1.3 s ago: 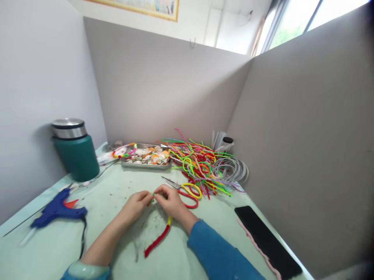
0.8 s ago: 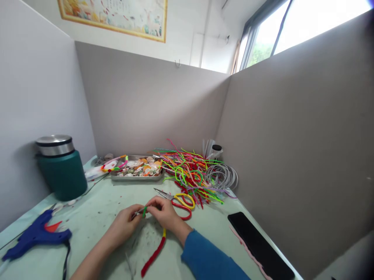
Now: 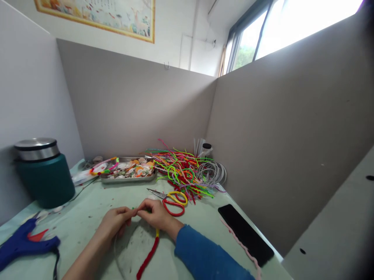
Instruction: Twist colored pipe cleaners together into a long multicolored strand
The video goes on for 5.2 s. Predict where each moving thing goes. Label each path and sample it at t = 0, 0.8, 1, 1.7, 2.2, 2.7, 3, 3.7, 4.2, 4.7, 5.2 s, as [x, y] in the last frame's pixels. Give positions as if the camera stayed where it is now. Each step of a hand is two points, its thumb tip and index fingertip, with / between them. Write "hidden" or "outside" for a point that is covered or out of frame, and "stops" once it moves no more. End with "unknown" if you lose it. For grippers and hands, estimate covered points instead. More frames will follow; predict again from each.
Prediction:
headband wrapped in red, yellow and green pipe cleaners: [138, 212] [139, 204] [139, 203] [140, 208] [138, 210] stops
left hand: [139, 208]/[132, 219] [137, 206]/[137, 202] [136, 207]/[139, 201] [136, 208]/[137, 209] [138, 208]/[135, 218] [139, 208]/[137, 217] [136, 214]/[136, 216] [137, 210]/[137, 210] [137, 204]/[137, 214] [138, 207]/[135, 216] [133, 211]/[133, 213]
right hand: [140, 213]/[136, 212] [142, 205]/[141, 205] [142, 204]/[142, 204] [142, 207]/[140, 208] [140, 208]/[141, 211] [141, 208]/[140, 211] [141, 208]/[141, 210] [141, 207]/[142, 209] [141, 208]/[141, 210] stops

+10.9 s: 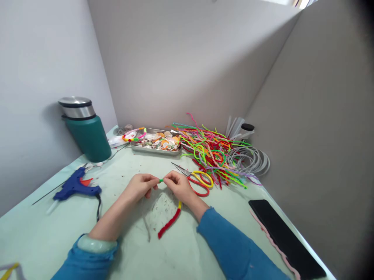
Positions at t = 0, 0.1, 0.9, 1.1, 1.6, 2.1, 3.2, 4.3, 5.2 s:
headband wrapped in red, yellow and green pipe cleaners: [161, 180] [161, 180] [162, 180] [163, 177] [159, 171] [161, 170] [166, 179] stops
pale pink pipe cleaner: hidden hidden hidden hidden hidden hidden [208, 149] [208, 146] [217, 152]
left hand: [161, 180]/[158, 187] [161, 179]/[159, 187] [161, 180]/[159, 188] [156, 176]/[154, 184] [152, 171]/[150, 175] [155, 171]/[156, 175] [160, 178]/[158, 185] stops
right hand: [165, 180]/[165, 183] [165, 180]/[165, 182] [165, 179]/[165, 183] [169, 174]/[164, 175] [169, 174]/[167, 176] [171, 173]/[169, 176] [195, 165]/[193, 165] [215, 157]/[212, 153] [229, 158]/[228, 158]

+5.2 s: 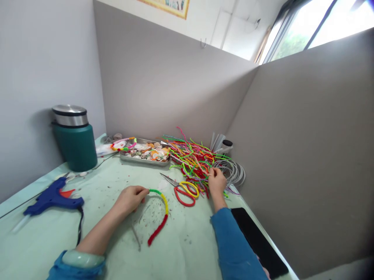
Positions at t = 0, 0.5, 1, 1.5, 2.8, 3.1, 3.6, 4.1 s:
headband wrapped in red, yellow and green pipe cleaners: [156, 191] [156, 190] [155, 190] [159, 193] [160, 198] stops
pale pink pipe cleaner: [203, 164] [196, 165] [200, 164] [191, 171] [163, 185] [165, 184] [164, 183] [161, 186]
left hand: [150, 190]/[148, 198] [150, 188]/[147, 197] [151, 187]/[148, 196] [152, 192]/[151, 197] [158, 194]/[157, 199] [159, 195]/[159, 199] [156, 190]/[155, 196] [157, 192]/[158, 196]
right hand: [213, 169]/[212, 169] [201, 169]/[201, 170] [209, 164]/[203, 171] [194, 171]/[187, 175] [166, 179]/[165, 185] [172, 175]/[172, 183] [157, 187]/[156, 191] [164, 182]/[164, 188]

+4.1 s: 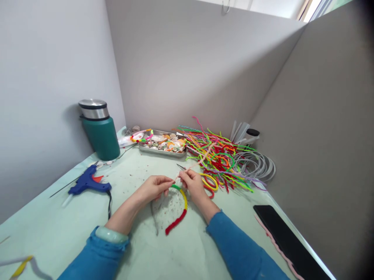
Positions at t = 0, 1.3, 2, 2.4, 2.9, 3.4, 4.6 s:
headband wrapped in red, yellow and green pipe cleaners: [176, 187] [169, 185] [175, 186] [179, 187] [179, 188] [178, 187] [168, 186]
pale pink pipe cleaner: [178, 177] [165, 186] [164, 192] [163, 203] [156, 214] [145, 214] [201, 219]
left hand: [175, 182]/[176, 186] [170, 175]/[169, 178] [174, 180]/[171, 186] [176, 182]/[175, 189] [177, 185]/[174, 190] [175, 185]/[172, 190] [168, 175]/[168, 177]
right hand: [181, 173]/[182, 179] [166, 197]/[169, 204] [174, 176]/[176, 182] [180, 172]/[181, 178] [181, 172]/[181, 172] [183, 170]/[183, 172] [176, 177]/[170, 183]

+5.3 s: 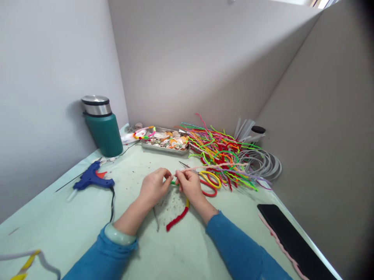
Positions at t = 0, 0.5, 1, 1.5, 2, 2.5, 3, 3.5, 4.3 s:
headband wrapped in red, yellow and green pipe cleaners: [174, 183] [174, 183] [174, 183] [173, 182] [173, 182] [173, 182] [175, 186] [177, 189] [179, 189]
pale pink pipe cleaner: [212, 166] [212, 162] [209, 158] [201, 159] [203, 156] [227, 179] [224, 164] [195, 152] [176, 158]
left hand: [171, 177]/[170, 178] [171, 176]/[170, 177] [174, 174]/[171, 178] [172, 174]/[169, 179] [167, 182]/[166, 182] [166, 180]/[168, 182] [172, 180]/[170, 185] [171, 183]/[169, 189] [175, 185]/[171, 189]
right hand: [178, 171]/[177, 181] [178, 172]/[178, 180] [179, 172]/[178, 178] [175, 174]/[175, 175] [177, 176]/[176, 178] [178, 176]/[176, 179] [177, 182]/[174, 182] [178, 184]/[174, 184] [174, 181]/[177, 183]

